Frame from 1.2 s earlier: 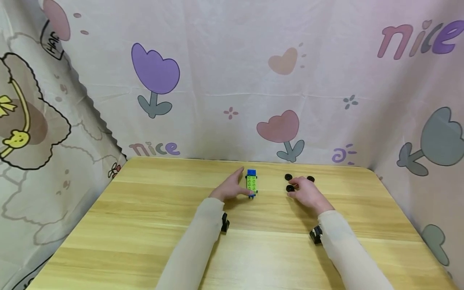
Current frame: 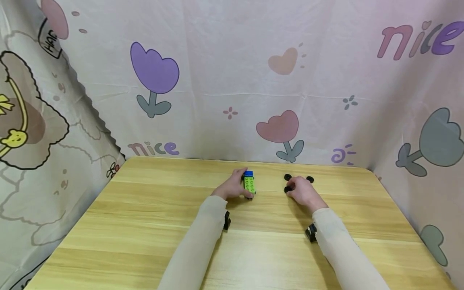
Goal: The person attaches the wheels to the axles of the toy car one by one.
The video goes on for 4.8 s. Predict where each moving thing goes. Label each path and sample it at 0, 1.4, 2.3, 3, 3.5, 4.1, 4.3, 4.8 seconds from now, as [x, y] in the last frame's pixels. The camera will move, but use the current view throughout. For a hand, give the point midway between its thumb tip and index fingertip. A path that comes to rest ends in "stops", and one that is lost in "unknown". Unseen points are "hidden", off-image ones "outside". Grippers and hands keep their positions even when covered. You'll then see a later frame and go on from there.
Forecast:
green and blue toy car: [249, 184] [254, 186] [259, 187] stops
black toy wheel: [288, 189] [280, 187] [271, 192] [267, 194] stops
left hand: [247, 182] [250, 184] [254, 186] [255, 187] [258, 180] stops
right hand: [284, 191] [276, 189] [266, 194] [261, 197] stops

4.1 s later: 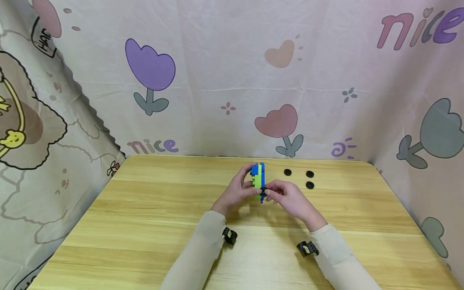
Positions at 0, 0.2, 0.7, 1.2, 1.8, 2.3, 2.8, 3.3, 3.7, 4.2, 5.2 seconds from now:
right hand: [261, 192] [260, 192] [261, 193] [262, 193] [266, 191] [280, 186] [299, 183] [309, 183] stops

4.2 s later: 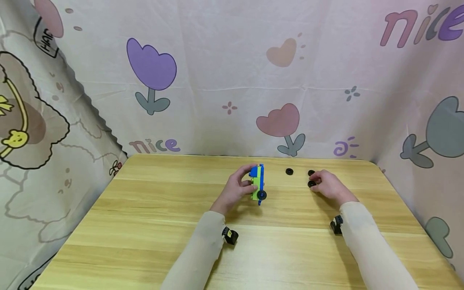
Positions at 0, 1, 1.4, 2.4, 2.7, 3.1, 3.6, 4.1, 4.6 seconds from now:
black toy wheel: [312, 184] [311, 181] [307, 182] [296, 183] [293, 183] [286, 182] [284, 182] [280, 182] [273, 181]
right hand: [307, 186] [307, 184] [304, 183] [293, 184] [289, 184] [284, 185] [280, 185] [276, 184] [268, 183]

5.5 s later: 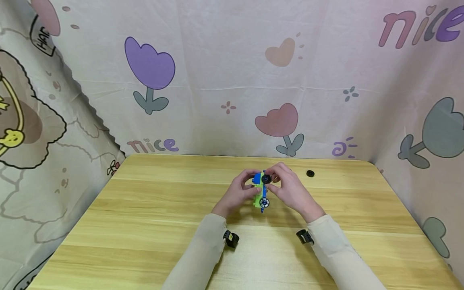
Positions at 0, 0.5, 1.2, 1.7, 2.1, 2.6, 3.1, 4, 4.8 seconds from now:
green and blue toy car: [261, 191] [259, 192] [260, 192] [260, 193] [260, 192] [259, 193] [258, 193] [257, 184] [256, 181]
black toy wheel: [264, 202] [262, 204] [262, 204] [263, 206] [263, 206] [263, 205] [263, 205] [266, 195] [267, 189]
black toy wheel: [266, 179] [265, 179] [264, 180] [265, 181] [265, 182] [264, 182] [263, 180] [262, 172] [261, 168]
left hand: [257, 181] [257, 178] [256, 178] [257, 179] [258, 179] [256, 179] [254, 180] [252, 174] [247, 168]

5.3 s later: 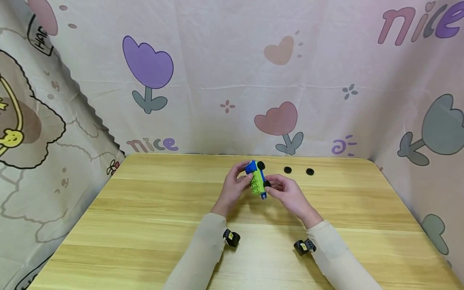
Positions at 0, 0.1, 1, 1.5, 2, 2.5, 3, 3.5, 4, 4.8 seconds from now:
black toy wheel: [267, 184] [268, 184] hidden hidden hidden hidden hidden [266, 173] stops
black toy wheel: [261, 165] [261, 166] [261, 168] hidden hidden hidden [264, 195] stops
left hand: [247, 168] [247, 169] [252, 176] [253, 183] [255, 186] [256, 186] [256, 184] [255, 185] stops
right hand: [261, 185] [261, 184] [266, 182] [266, 182] [268, 180] [270, 176] [266, 181] [262, 183] [283, 173] [284, 169]

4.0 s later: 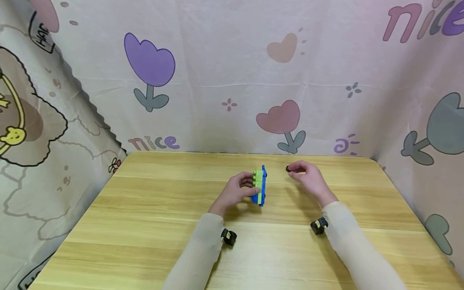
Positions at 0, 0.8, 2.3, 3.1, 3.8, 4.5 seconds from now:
black toy wheel: [289, 168] [289, 168] [289, 171] [285, 172] [281, 174] [272, 179]
right hand: [285, 172] [286, 168] [285, 173] [281, 174] [277, 176] [267, 181]

